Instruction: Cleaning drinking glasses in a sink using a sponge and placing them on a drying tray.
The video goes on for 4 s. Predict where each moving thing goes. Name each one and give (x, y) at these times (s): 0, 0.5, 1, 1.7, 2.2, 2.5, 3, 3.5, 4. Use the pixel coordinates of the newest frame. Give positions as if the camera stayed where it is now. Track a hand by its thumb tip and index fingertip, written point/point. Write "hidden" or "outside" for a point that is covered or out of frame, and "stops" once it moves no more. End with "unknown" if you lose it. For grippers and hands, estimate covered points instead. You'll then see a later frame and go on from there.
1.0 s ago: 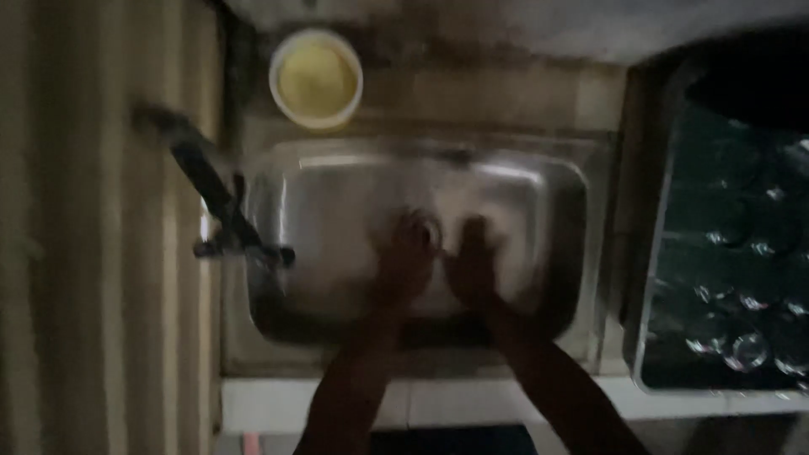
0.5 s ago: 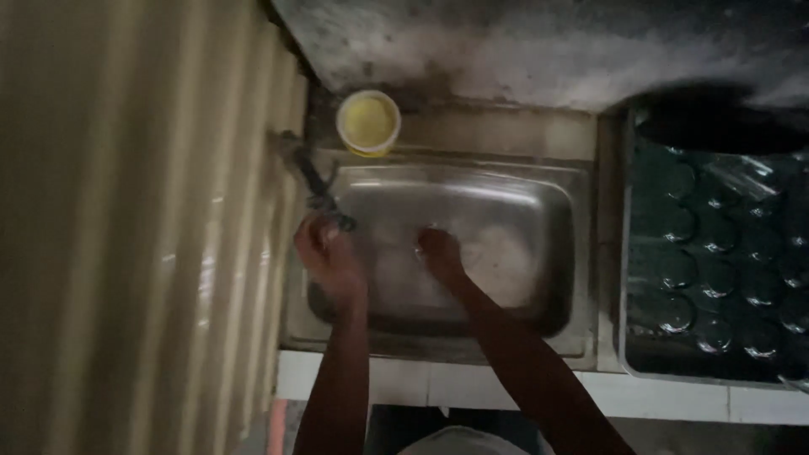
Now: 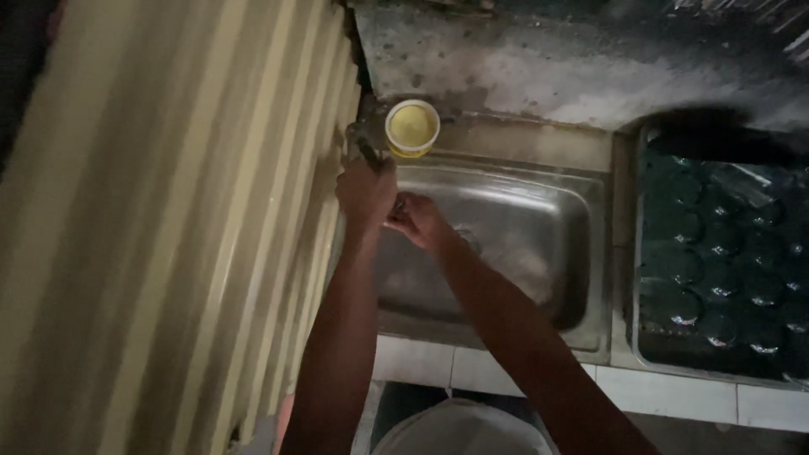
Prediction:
metal faucet lever handle: (377, 172) (383, 167) (383, 167) (379, 163) (407, 149) stops
left hand: (388, 159)/(371, 168) (371, 185)/(378, 195) (396, 180)/(403, 183) (385, 156)/(382, 143) (395, 212)/(396, 211) (470, 253)/(471, 257) (511, 242)/(500, 260) (538, 249)/(541, 259) (592, 274)/(589, 274)
right hand: (391, 197)/(382, 203) (401, 186)/(392, 194) (415, 177)/(402, 184) (372, 201)/(368, 181) (425, 216)/(427, 219) (468, 240)/(463, 230) (519, 239)/(510, 237) (550, 242)/(535, 249) (606, 271)/(593, 280)

